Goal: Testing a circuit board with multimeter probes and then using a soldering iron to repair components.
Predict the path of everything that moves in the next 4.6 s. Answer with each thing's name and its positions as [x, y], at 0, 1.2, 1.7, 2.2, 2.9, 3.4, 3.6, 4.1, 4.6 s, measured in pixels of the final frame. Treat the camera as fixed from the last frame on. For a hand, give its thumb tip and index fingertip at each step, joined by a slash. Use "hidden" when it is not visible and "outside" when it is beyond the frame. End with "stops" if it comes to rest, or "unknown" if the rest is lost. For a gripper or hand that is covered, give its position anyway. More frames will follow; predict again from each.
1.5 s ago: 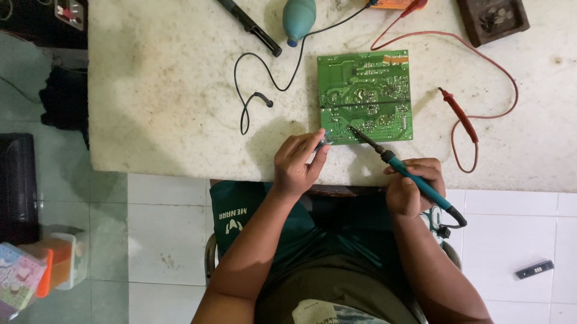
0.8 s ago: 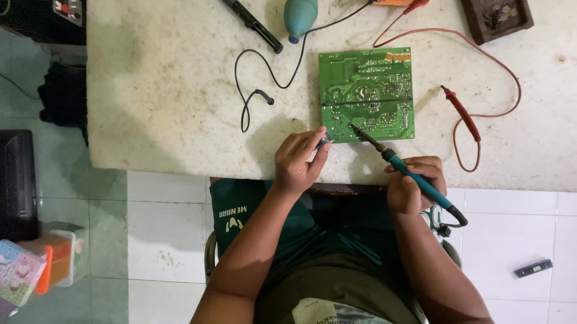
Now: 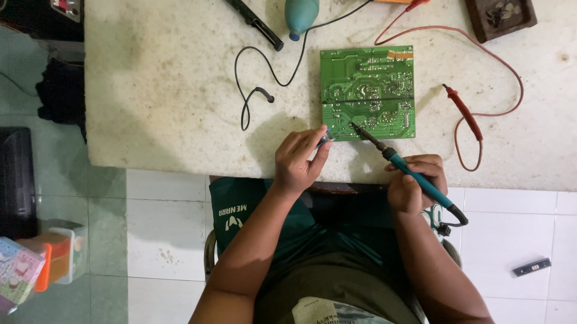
teal soldering iron: [407, 170] [422, 149] [418, 151] stops
small blue solder wire spool: [323, 140] [348, 110] [348, 111] [348, 112] [346, 110] [345, 109] [345, 109] [344, 109] [331, 95]
left hand: [330, 142]/[327, 126] [353, 114]/[355, 97] [352, 117]/[354, 99] [352, 117]/[355, 100] [350, 115]/[352, 97] [348, 114]/[350, 97] [347, 114]/[351, 96] [346, 114]/[348, 96] [332, 101]/[332, 84]
right hand: [404, 176]/[409, 168] [422, 153]/[425, 150] [417, 153]/[421, 149] [416, 155]/[418, 149] [413, 155]/[416, 151] [412, 156]/[416, 152] [412, 155]/[416, 151] stops

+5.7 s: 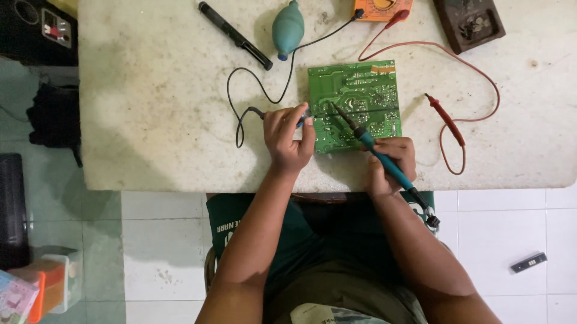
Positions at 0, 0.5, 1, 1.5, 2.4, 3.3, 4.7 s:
teal soldering iron: [380, 156] [380, 158] [378, 158] [378, 158] [376, 158] [377, 157] [420, 156]
small blue solder wire spool: [303, 117] [303, 117] [303, 116] [304, 117] [302, 117] [302, 117] [323, 90]
left hand: [309, 117]/[308, 104] [308, 116]/[307, 104] [308, 117]/[307, 103] [307, 117]/[306, 103] [307, 117]/[307, 104] [308, 117]/[307, 104] [324, 96]/[329, 79]
right hand: [373, 153]/[375, 149] [371, 154]/[372, 151] [372, 154]/[371, 151] [371, 155]/[372, 151] [368, 155]/[369, 151] [369, 154]/[369, 150] [417, 159]/[421, 152]

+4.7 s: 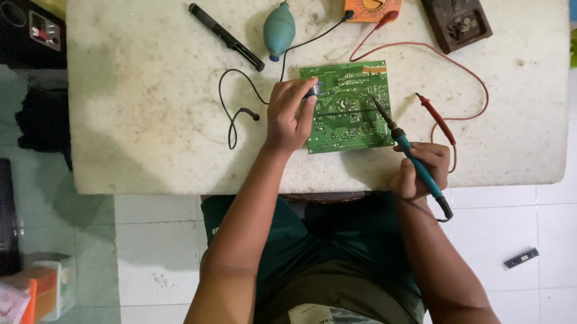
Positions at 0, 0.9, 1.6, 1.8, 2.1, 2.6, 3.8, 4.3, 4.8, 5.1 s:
teal soldering iron: [410, 154] [401, 155] [399, 159] [398, 158] [398, 159] [397, 159] [397, 159] [397, 159] [398, 153] [386, 141]
small blue solder wire spool: [313, 90] [321, 108] [323, 108] [322, 108] [321, 108] [321, 108] [322, 108] [316, 104] [309, 97] [314, 99]
left hand: [314, 96]/[319, 79] [317, 114]/[329, 98] [319, 114]/[329, 98] [319, 114]/[329, 98] [319, 114]/[330, 98] [319, 114]/[329, 98] [318, 114]/[330, 96] [315, 113]/[322, 93] [312, 104]/[315, 87] [314, 105]/[318, 89]
right hand: [408, 157]/[412, 150] [400, 157]/[402, 152] [397, 162]/[400, 155] [396, 160]/[400, 154] [394, 161]/[397, 156] [394, 161]/[396, 156] [393, 160]/[396, 154] [393, 161]/[397, 154] [394, 155]/[397, 149] [381, 141]/[385, 137]

